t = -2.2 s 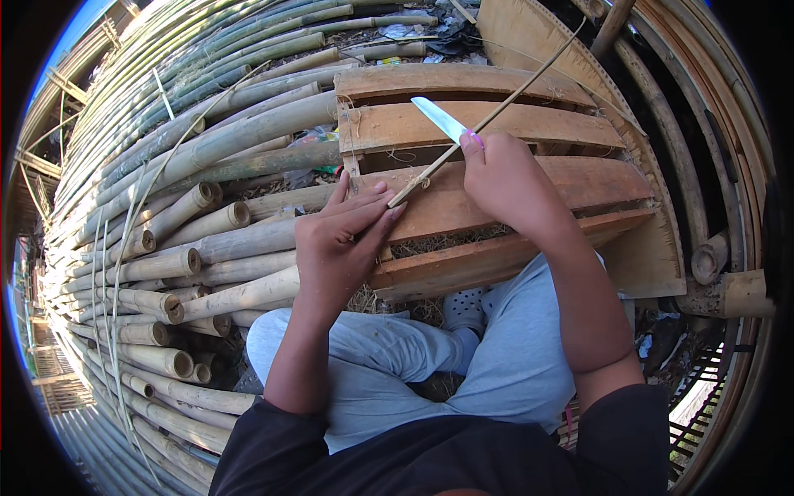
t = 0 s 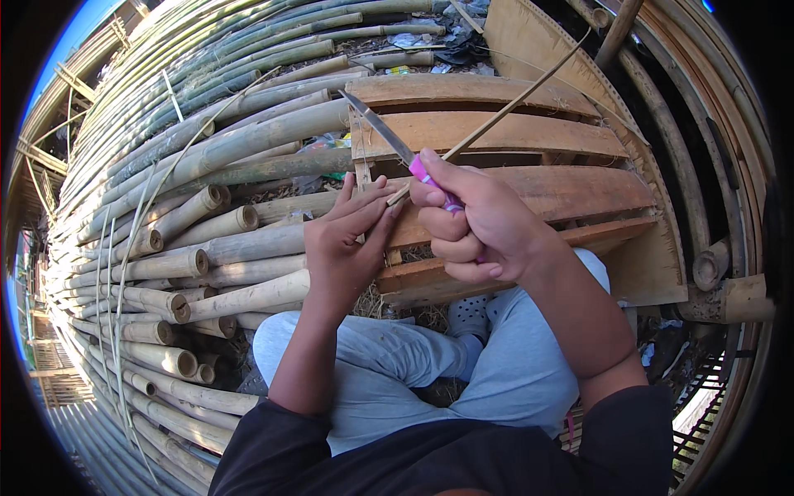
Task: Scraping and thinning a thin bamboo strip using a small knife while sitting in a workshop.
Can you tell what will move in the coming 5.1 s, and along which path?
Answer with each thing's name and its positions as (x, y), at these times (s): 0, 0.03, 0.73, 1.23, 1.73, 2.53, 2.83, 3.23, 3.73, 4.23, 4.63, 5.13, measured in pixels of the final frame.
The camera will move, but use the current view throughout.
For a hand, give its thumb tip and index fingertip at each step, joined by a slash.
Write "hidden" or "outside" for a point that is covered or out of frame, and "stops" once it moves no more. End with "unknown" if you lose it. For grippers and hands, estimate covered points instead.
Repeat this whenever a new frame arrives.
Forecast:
small knife with pink handle: (407, 154) (415, 144) (441, 142) (438, 146) (435, 147) (427, 152) (427, 149) (428, 150) (425, 151) (422, 148) (422, 146) (410, 150)
left hand: (389, 205)/(395, 186) (390, 205)/(396, 186) (389, 198)/(390, 202) (402, 189)/(412, 178) (405, 188)/(404, 184) (407, 187)/(402, 185) (391, 183)/(393, 186) (399, 190)/(403, 181) (403, 199)/(392, 190) (387, 192)/(382, 187) (383, 187)/(373, 190) (372, 190)/(359, 199)
right hand: (432, 152)/(440, 199) (437, 143)/(443, 193) (434, 174)/(457, 163) (431, 173)/(459, 164) (430, 172)/(457, 166) (433, 175)/(449, 167) (439, 170)/(442, 167) (442, 169)/(443, 166) (445, 174)/(444, 169) (437, 168)/(437, 165) (434, 167)/(437, 163) (425, 170)/(431, 166)

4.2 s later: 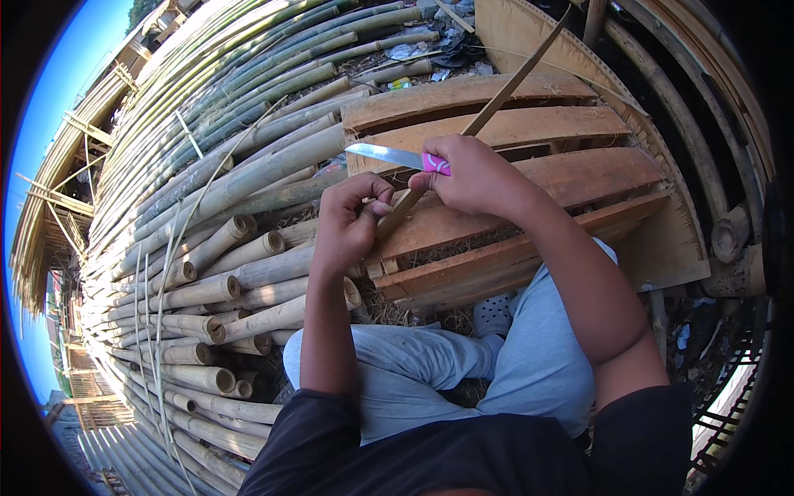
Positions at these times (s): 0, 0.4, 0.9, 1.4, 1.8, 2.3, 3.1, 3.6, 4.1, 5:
small knife with pink handle: (413, 160) (413, 158) (402, 164) (410, 167) (433, 137) (451, 115) (476, 94) (468, 88) (459, 93) (454, 103)
thin bamboo strip: (478, 123) (477, 122) (472, 125) (477, 125) (479, 109) (450, 130) (448, 122) (451, 117) (439, 126) (434, 130)
left hand: (385, 206)/(379, 203) (380, 202)/(371, 206) (366, 207)/(358, 217) (280, 218)/(266, 189) (376, 226)/(378, 207) (341, 228)/(347, 230) (369, 238)/(360, 219) (364, 227)/(360, 220) (352, 233)/(346, 234) (354, 230)/(347, 232)
right hand: (430, 177)/(430, 174) (427, 177)/(430, 172) (418, 181)/(425, 176) (423, 182)/(431, 177) (436, 163)/(444, 138) (471, 120)/(461, 106) (487, 95)/(493, 101) (473, 89)/(493, 105) (468, 88)/(487, 116) (475, 87)/(491, 117)

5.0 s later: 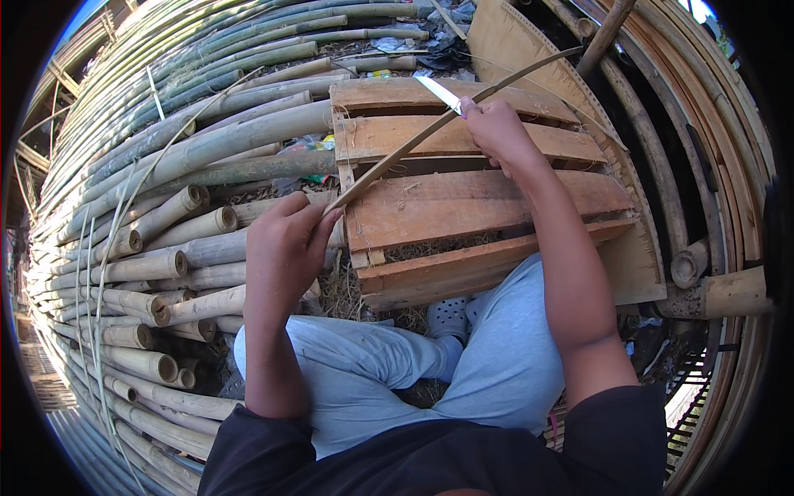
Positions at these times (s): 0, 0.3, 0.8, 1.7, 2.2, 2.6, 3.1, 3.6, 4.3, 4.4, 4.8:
small knife with pink handle: (453, 102) (451, 100) (448, 105) (441, 110) (425, 114) (444, 109) (431, 114) (426, 116) (397, 131) (403, 126) (407, 117)
thin bamboo strip: (440, 123) (442, 122) (443, 123) (442, 123) (445, 116) (442, 121) (434, 125) (431, 126) (431, 125) (416, 135) (408, 135)
left hand: (337, 213)/(327, 215) (335, 211)/(324, 214) (335, 212)/(326, 211) (335, 213)/(327, 210) (338, 212)/(331, 207) (339, 213)/(333, 206) (336, 212)/(327, 210) (334, 211)/(324, 212) (330, 211)/(323, 207) (319, 218)/(315, 212) (283, 244)/(281, 256)
right hand: (477, 91)/(486, 122) (468, 94)/(476, 124) (463, 99)/(469, 122) (457, 122)/(462, 131) (446, 122)/(454, 136) (458, 118)/(468, 135) (446, 125)/(454, 141) (436, 136)/(444, 142) (411, 138)/(421, 155) (413, 137)/(423, 152) (425, 122)/(433, 141)

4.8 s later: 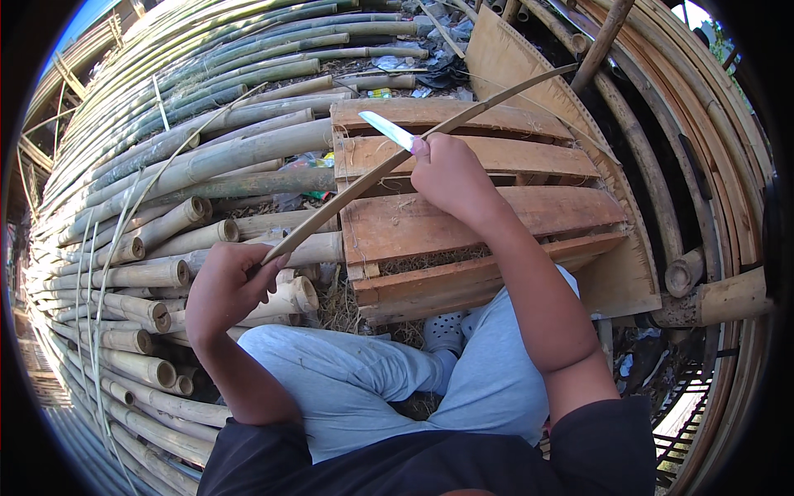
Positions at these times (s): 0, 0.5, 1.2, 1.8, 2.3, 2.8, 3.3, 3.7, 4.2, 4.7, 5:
small knife with pink handle: (402, 138) (459, 107) (485, 104) (431, 128) (434, 127) (434, 125) (477, 106) (441, 124) (439, 125) (435, 124) (459, 114)
thin bamboo strip: (402, 155) (447, 129) (437, 134) (433, 141) (432, 141) (431, 141) (438, 140) (432, 142) stops
left hand: (282, 257)/(280, 269) (344, 217)/(340, 206) (334, 222)/(324, 218) (340, 223)/(327, 227) (342, 224)/(329, 233) (345, 225)/(330, 236) (349, 224)/(335, 238) (345, 224)/(335, 238) (341, 223)/(327, 240) stops
right hand: (419, 142)/(427, 161) (470, 115)/(469, 126) (493, 112)/(500, 127) (440, 132)/(449, 153) (457, 125)/(464, 147) (456, 125)/(460, 145) (472, 116)/(473, 136) (457, 123)/(461, 148) (460, 123)/(463, 146) (458, 124)/(458, 148) (469, 116)/(472, 139)

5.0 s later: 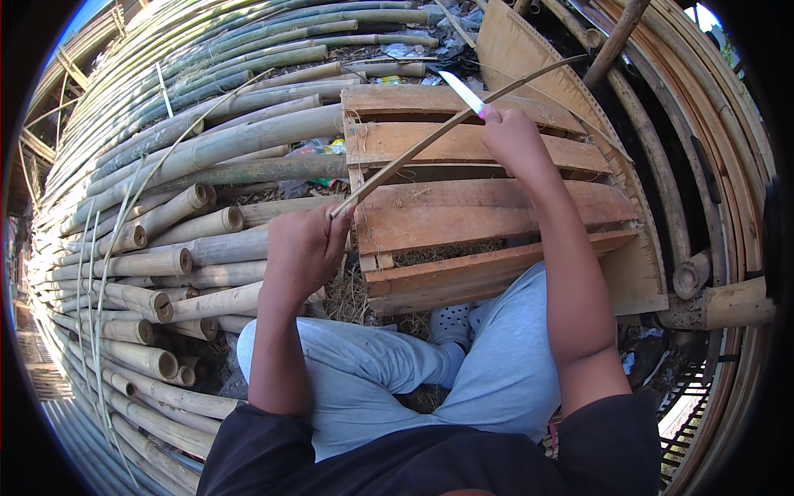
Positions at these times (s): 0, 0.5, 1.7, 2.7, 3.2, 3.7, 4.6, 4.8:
small knife with pink handle: (475, 103) (482, 102) (437, 119) (433, 124) (431, 126) (428, 126) (454, 107) (431, 124)
left hand: (352, 206)/(339, 226) (354, 207)/(339, 226) (347, 207)/(336, 225) (350, 206)/(340, 225) (352, 206)/(340, 224) (351, 206)/(338, 224) (350, 205)/(350, 186) (349, 202)/(350, 185)
right hand: (486, 106)/(488, 129) (477, 117)/(479, 143) (473, 106)/(479, 133) (458, 115)/(465, 146) (447, 119)/(456, 141) (456, 120)/(460, 156) stops

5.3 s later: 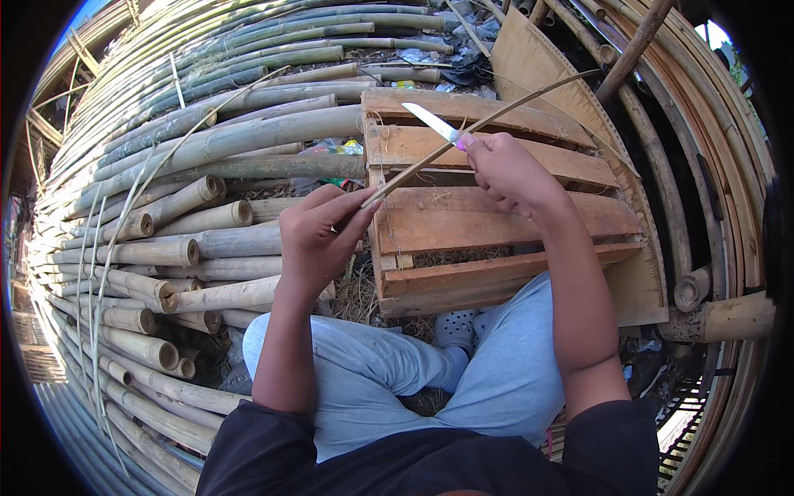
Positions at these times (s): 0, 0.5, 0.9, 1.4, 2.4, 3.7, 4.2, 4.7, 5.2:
small knife with pink handle: (448, 131) (444, 136) (482, 105) (447, 131) (443, 135) (468, 122) (446, 134) stops
left hand: (372, 202)/(374, 185) (377, 205)/(378, 186) (380, 201)/(378, 181) (380, 203)/(376, 185) (370, 200)/(364, 203) (373, 198)/(367, 198) (376, 199)/(370, 200) (378, 198)/(371, 201) (379, 203)/(372, 206)
right hand: (469, 133)/(469, 167) (466, 139)/(465, 172) (491, 120)/(487, 151) (476, 127)/(475, 160) (462, 134)/(463, 166) (474, 137)/(478, 167) (467, 132)/(468, 165) (463, 140)/(463, 173) (455, 147)/(448, 178)

